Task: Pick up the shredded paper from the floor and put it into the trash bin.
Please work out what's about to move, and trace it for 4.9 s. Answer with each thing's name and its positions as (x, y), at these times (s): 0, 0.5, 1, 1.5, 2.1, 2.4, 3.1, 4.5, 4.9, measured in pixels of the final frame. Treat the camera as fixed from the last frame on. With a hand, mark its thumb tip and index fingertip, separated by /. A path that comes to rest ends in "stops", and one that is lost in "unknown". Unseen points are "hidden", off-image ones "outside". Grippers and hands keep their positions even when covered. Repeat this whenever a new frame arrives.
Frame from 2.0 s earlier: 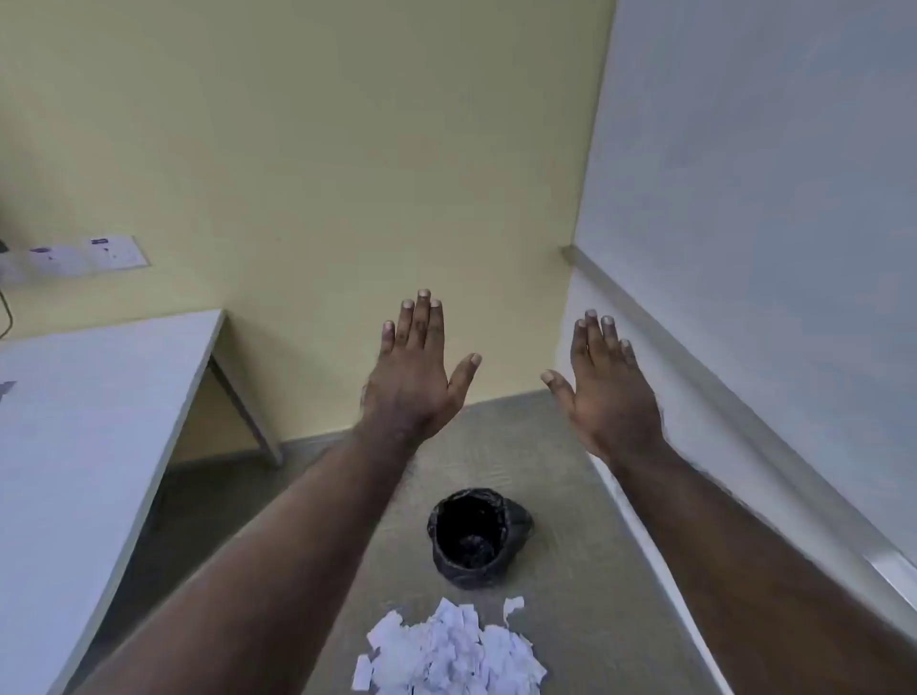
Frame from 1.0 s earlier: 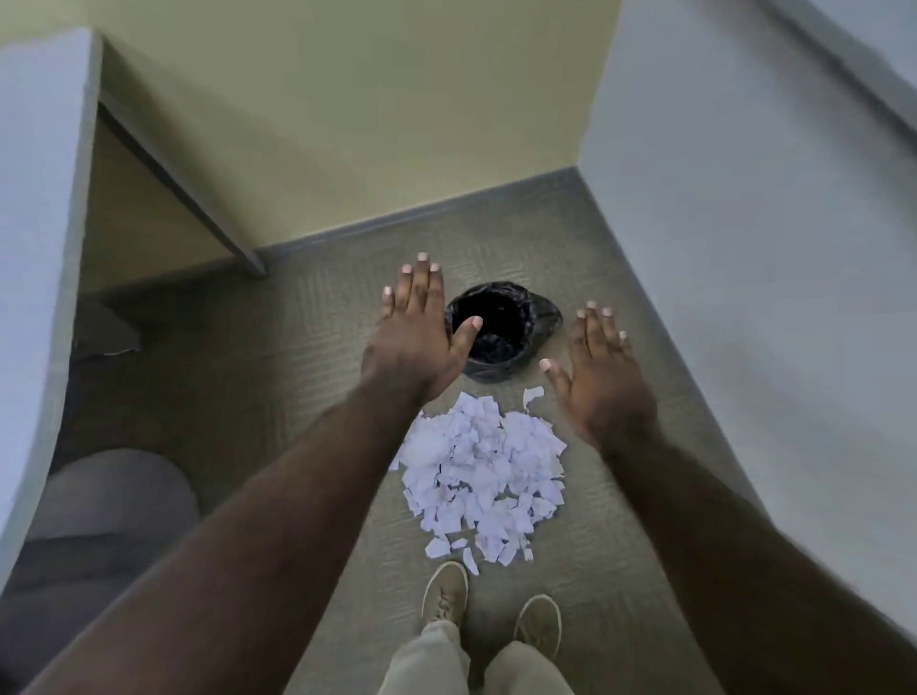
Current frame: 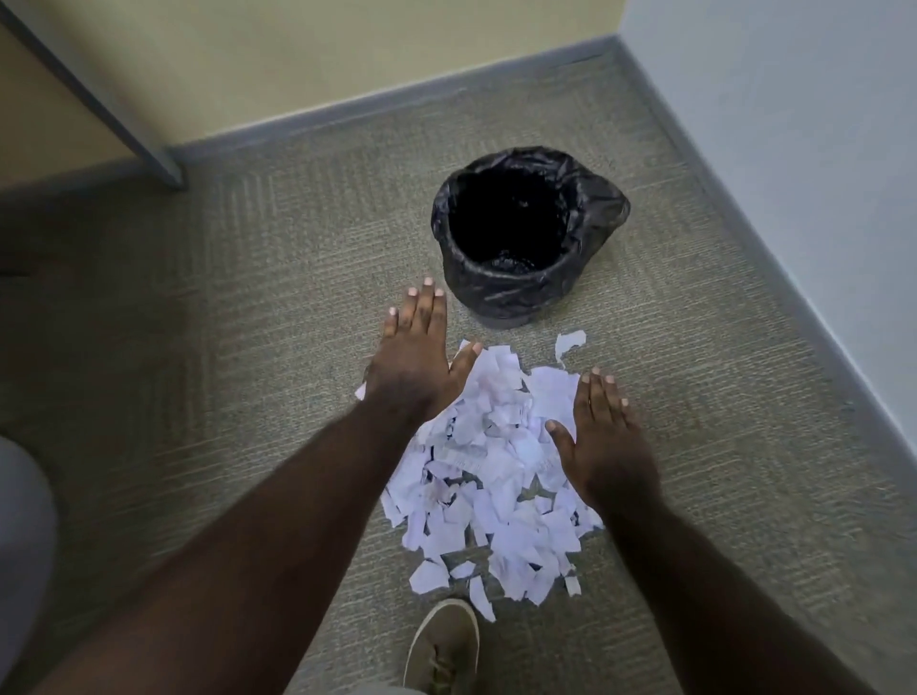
bunch of white paper scraps: (490, 444) (490, 444) (490, 444) (482, 443) (481, 438) (481, 425) (469, 358) (498, 228) (493, 271)
left hand: (473, 342)/(435, 289) (458, 398)/(431, 361) (430, 421)/(398, 391) (449, 441)/(425, 411) (488, 443)/(490, 431) (489, 432)/(494, 416) (485, 366)/(493, 333) (506, 221)/(516, 237) (508, 199)/(517, 216)
right hand: (554, 422)/(591, 384) (541, 424)/(568, 406) (538, 425)/(572, 400) (518, 437)/(547, 410) (488, 443)/(498, 421) (492, 428)/(494, 409) (493, 353)/(483, 326) (510, 207)/(503, 216) (513, 205)/(508, 222)

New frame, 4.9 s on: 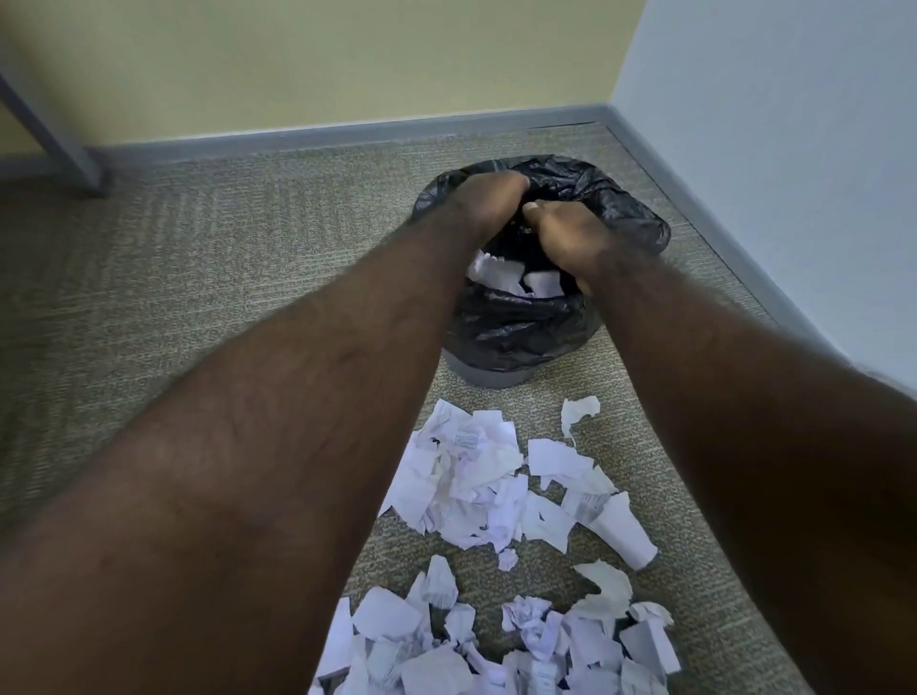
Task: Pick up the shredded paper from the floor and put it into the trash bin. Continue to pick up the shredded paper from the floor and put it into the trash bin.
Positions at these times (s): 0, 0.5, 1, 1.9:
bunch of white paper scraps: (502, 648) (502, 648) (502, 648) (467, 683)
left hand: (524, 186)/(534, 215) (451, 187)/(464, 175) (336, 674)/(321, 612) outside/(384, 674)
right hand: (526, 206)/(515, 233) (642, 264)/(641, 225) outside/(614, 651) outside

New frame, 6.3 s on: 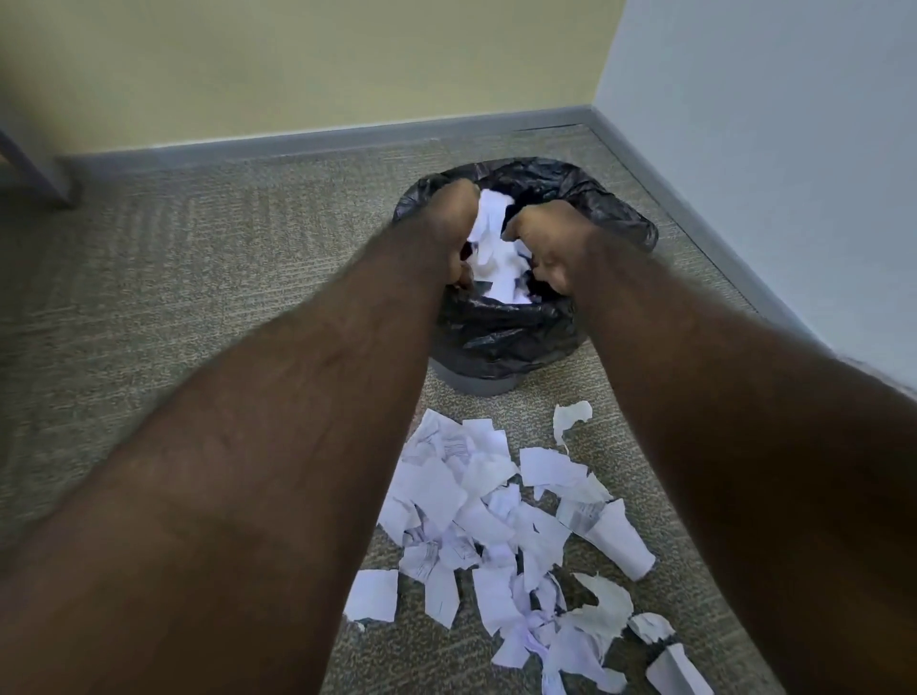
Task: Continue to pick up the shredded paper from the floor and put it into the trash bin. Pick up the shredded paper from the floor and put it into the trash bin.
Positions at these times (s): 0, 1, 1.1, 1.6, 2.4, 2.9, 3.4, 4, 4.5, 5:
bunch of white paper scraps: (496, 255) (482, 267) stops
small bunch of white paper scraps: hidden outside outside outside outside outside outside (503, 494) (528, 198) (502, 262)
left hand: (474, 206)/(488, 228) (351, 443)/(348, 400) (356, 539)/(353, 495) outside outside outside/(457, 690) outside/(488, 673) (498, 487)/(542, 454) (515, 235)/(545, 246) (507, 211)/(517, 226)
right hand: (503, 227)/(503, 228) (659, 537)/(656, 495) (654, 610)/(655, 575) outside/(626, 655) outside outside/(472, 679) outside/(470, 652) (494, 445)/(491, 394) (518, 208)/(483, 212) (524, 182)/(487, 220)

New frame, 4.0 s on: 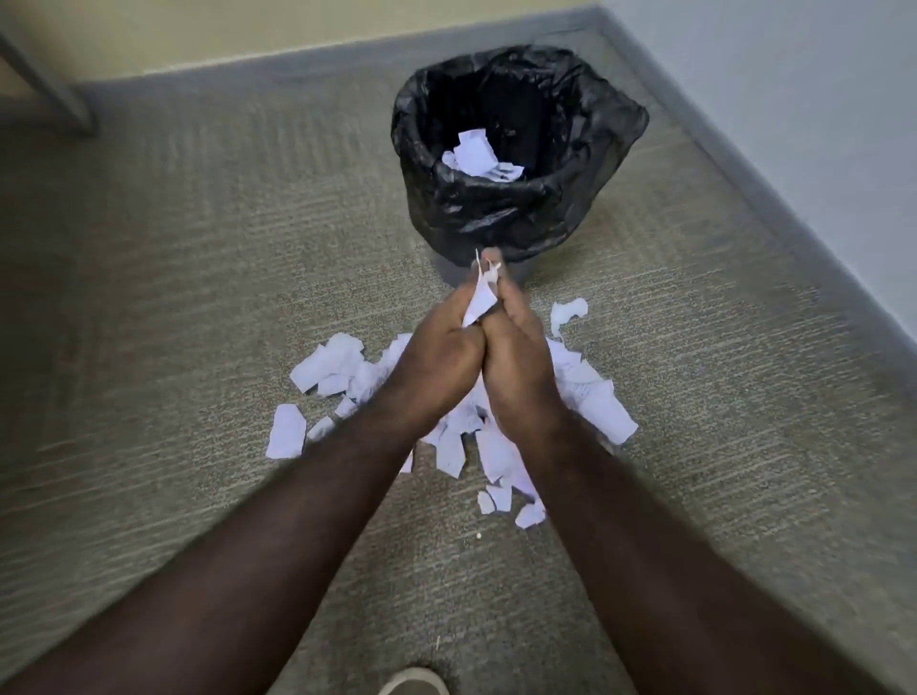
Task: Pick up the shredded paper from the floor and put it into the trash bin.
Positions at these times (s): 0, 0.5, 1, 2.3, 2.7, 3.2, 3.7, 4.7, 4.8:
small bunch of white paper scraps: (483, 292) (503, 45) (488, 126) hidden hidden hidden hidden hidden hidden
bunch of white paper scraps: hidden hidden hidden (522, 461) (507, 462) (479, 456) (476, 459) (495, 376) (495, 357)
left hand: (486, 317)/(523, 289) (500, 100)/(527, 110) (495, 84)/(504, 97) (350, 418)/(350, 393) (405, 447)/(378, 406) (458, 455)/(443, 418) (464, 452)/(466, 464) (492, 391)/(498, 365) (496, 380)/(500, 348)
right hand: (484, 289)/(483, 252) (501, 72)/(471, 80) (512, 58)/(478, 99) (570, 483)/(615, 456) (515, 511)/(582, 443) (472, 498)/(518, 430) (474, 471)/(471, 430) (480, 408)/(484, 362) (477, 398)/(480, 351)

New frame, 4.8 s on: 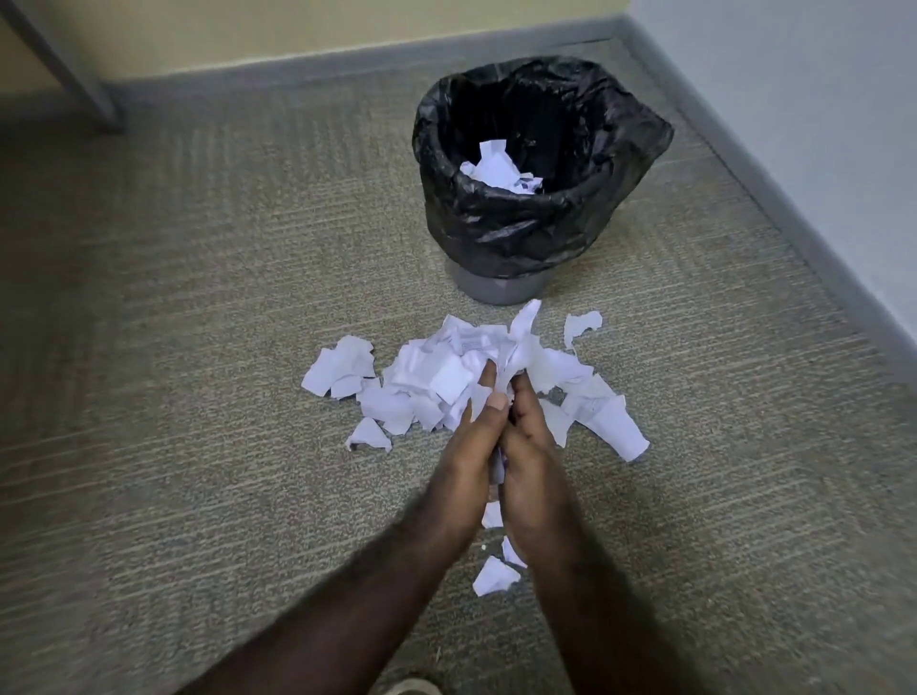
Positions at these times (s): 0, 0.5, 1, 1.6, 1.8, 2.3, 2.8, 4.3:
bunch of white paper scraps: (509, 370) (544, 79) (548, 25) (509, 157) (519, 170) stops
bunch of white paper scraps: (437, 375) (437, 375) (437, 375) (437, 375) (437, 375) (437, 375) (437, 375) (463, 385)
left hand: (510, 397)/(514, 362) (525, 127)/(548, 139) outside/(561, 25) (493, 13)/(493, 84) (483, 2)/(472, 68) (404, 37)/(448, 53) (330, 306)/(321, 291) (448, 398)/(447, 374)
right hand: (489, 412)/(494, 365) (503, 142)/(507, 93) (517, 13)/(539, 9) (516, 93)/(506, 112) (529, 89)/(531, 107) (624, 101)/(606, 76) (626, 413)/(654, 398) (482, 393)/(495, 366)

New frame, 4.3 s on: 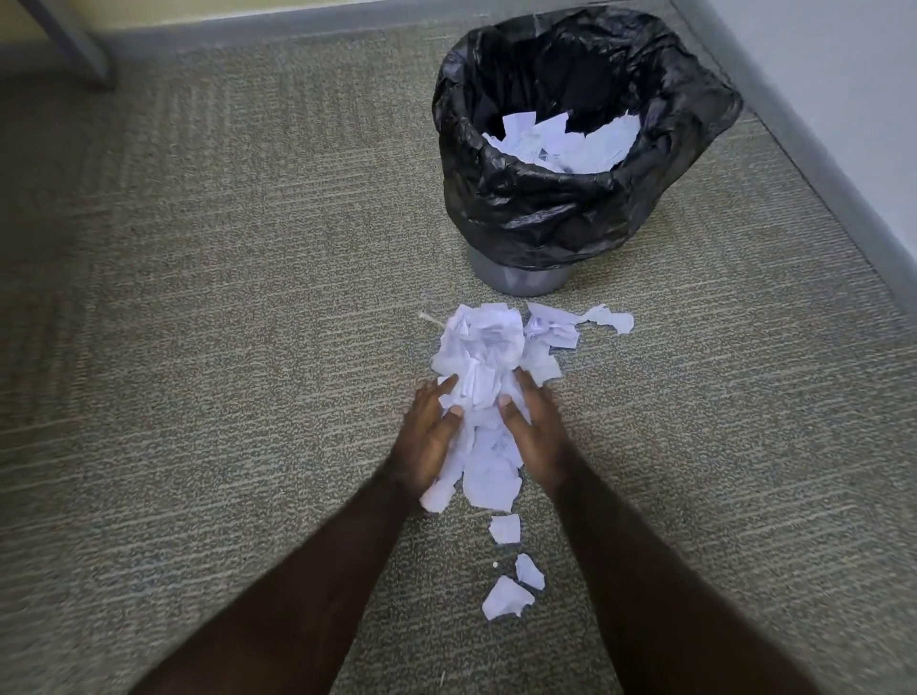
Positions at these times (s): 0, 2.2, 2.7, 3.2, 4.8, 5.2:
bunch of white paper scraps: (481, 394) hidden hidden (550, 125) (525, 142) (541, 147)

